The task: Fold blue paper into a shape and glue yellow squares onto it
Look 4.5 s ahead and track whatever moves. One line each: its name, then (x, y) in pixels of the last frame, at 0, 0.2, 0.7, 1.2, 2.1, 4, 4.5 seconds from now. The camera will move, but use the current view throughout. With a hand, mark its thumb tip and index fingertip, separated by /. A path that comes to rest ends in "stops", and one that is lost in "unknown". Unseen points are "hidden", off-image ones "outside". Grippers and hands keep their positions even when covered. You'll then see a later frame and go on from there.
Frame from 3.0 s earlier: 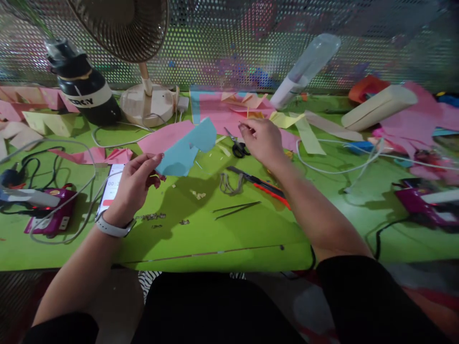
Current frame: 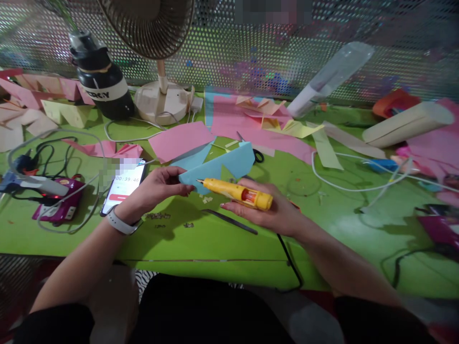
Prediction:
blue folded paper cutout: (219, 167) (219, 167) (219, 168) (219, 169) (218, 169) (214, 168) (207, 156)
yellow hot glue gun: (240, 194) (240, 194) (239, 195) (239, 196) (239, 196) (322, 212) (282, 180)
left hand: (194, 191)/(194, 183) (196, 192)/(194, 185) (196, 193)/(195, 185) (196, 192)/(195, 184) (196, 192)/(195, 186) (196, 190)/(194, 181) (192, 178)/(189, 174)
right hand: (224, 209)/(243, 206) (223, 209)/(243, 206) (222, 209)/(242, 206) (223, 211)/(244, 208) (224, 211)/(246, 209) (258, 210)/(268, 203) (276, 188)/(285, 180)

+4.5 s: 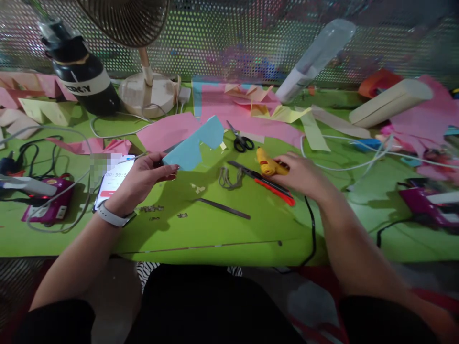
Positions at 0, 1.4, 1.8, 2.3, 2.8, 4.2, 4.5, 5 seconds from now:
blue folded paper cutout: (194, 145) (191, 142) (190, 144) (190, 144) (191, 145) (205, 161) (207, 163) (208, 164)
yellow hot glue gun: (270, 165) (259, 153) stops
metal tweezers: (225, 208) (194, 181) (194, 181) (194, 181) (194, 181) (212, 173) stops
left hand: (180, 168)/(178, 165) (177, 166)/(176, 162) (177, 168)/(177, 163) (177, 168)/(177, 163) (177, 167)/(178, 164) (186, 181)/(185, 175) (188, 183)/(186, 177) (189, 185)/(185, 180)
right hand: (265, 174)/(273, 166) (197, 185)/(194, 183) (197, 186)/(194, 184) (196, 185)/(194, 182) (197, 184)/(194, 184) (214, 177)/(214, 183) stops

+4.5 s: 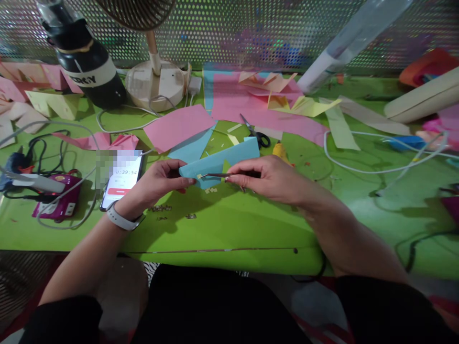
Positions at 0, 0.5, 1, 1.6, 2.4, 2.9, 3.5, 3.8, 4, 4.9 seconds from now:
blue folded paper cutout: (219, 162) (220, 164) (221, 166) (221, 167) (221, 171) stops
left hand: (198, 184)/(196, 177) (199, 186)/(195, 181) (199, 187)/(196, 181) (200, 187)/(196, 181) (199, 183)/(197, 185) stops

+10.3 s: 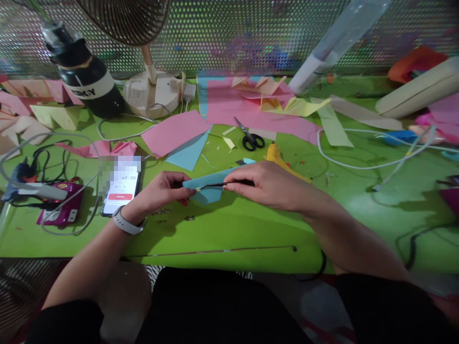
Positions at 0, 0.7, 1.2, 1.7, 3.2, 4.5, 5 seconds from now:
blue folded paper cutout: (217, 180) (219, 186) (219, 189) (221, 194) (220, 187) (198, 137) (201, 145)
metal tweezers: (226, 184) (228, 190) (229, 188) (230, 191) (245, 172) (225, 210) (227, 207)
small yellow paper square: (198, 189) (200, 194) (201, 196) (202, 198) (198, 191) (181, 160) (180, 167)
left hand: (198, 194)/(196, 194) (200, 197)/(198, 197) (200, 199)/(197, 199) (201, 204)/(198, 203) (198, 191)/(193, 195) (187, 172)/(182, 164) (187, 169)/(181, 172)
right hand: (226, 187)/(223, 191) (229, 190)/(227, 195) (230, 190)/(226, 194) (230, 192)/(226, 196) (242, 176)/(234, 176) (230, 212)/(224, 208) (292, 178)/(291, 170)

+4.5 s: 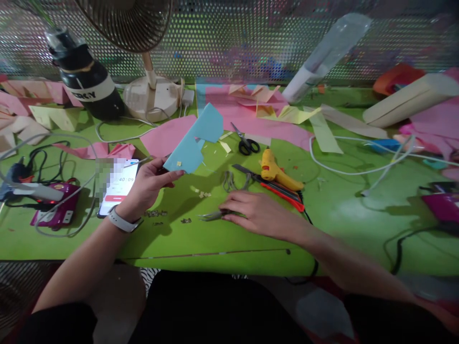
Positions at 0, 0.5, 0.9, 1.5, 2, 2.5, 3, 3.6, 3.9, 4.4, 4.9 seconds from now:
blue folded paper cutout: (195, 141) (198, 149) (200, 144) (198, 154) (199, 155) (208, 159) (210, 160) (209, 160) (210, 160) (188, 140) (191, 143)
yellow hot glue gun: (275, 171) (275, 171) (271, 169) (295, 149) (274, 169) (239, 196) (239, 197) (239, 198) (239, 199) (286, 163) (284, 170)
small yellow paper square: (179, 163) (178, 170) (180, 167) (181, 173) (183, 174) (188, 179) (190, 182) (189, 181) (189, 181) (173, 162) (175, 163)
left hand: (184, 175)/(180, 167) (185, 172)/(179, 174) (186, 178)/(182, 174) (189, 181)/(183, 179) (191, 182)/(184, 181) (196, 189)/(189, 187) (196, 189)/(191, 188) (196, 190)/(190, 188) (196, 189)/(189, 188) (181, 171)/(174, 170) (182, 171)/(177, 170)
right hand: (225, 215)/(220, 211) (285, 182)/(285, 175) (281, 181)/(283, 173) (295, 162)/(301, 151) (267, 186)/(260, 177) (229, 215)/(239, 212) unknown

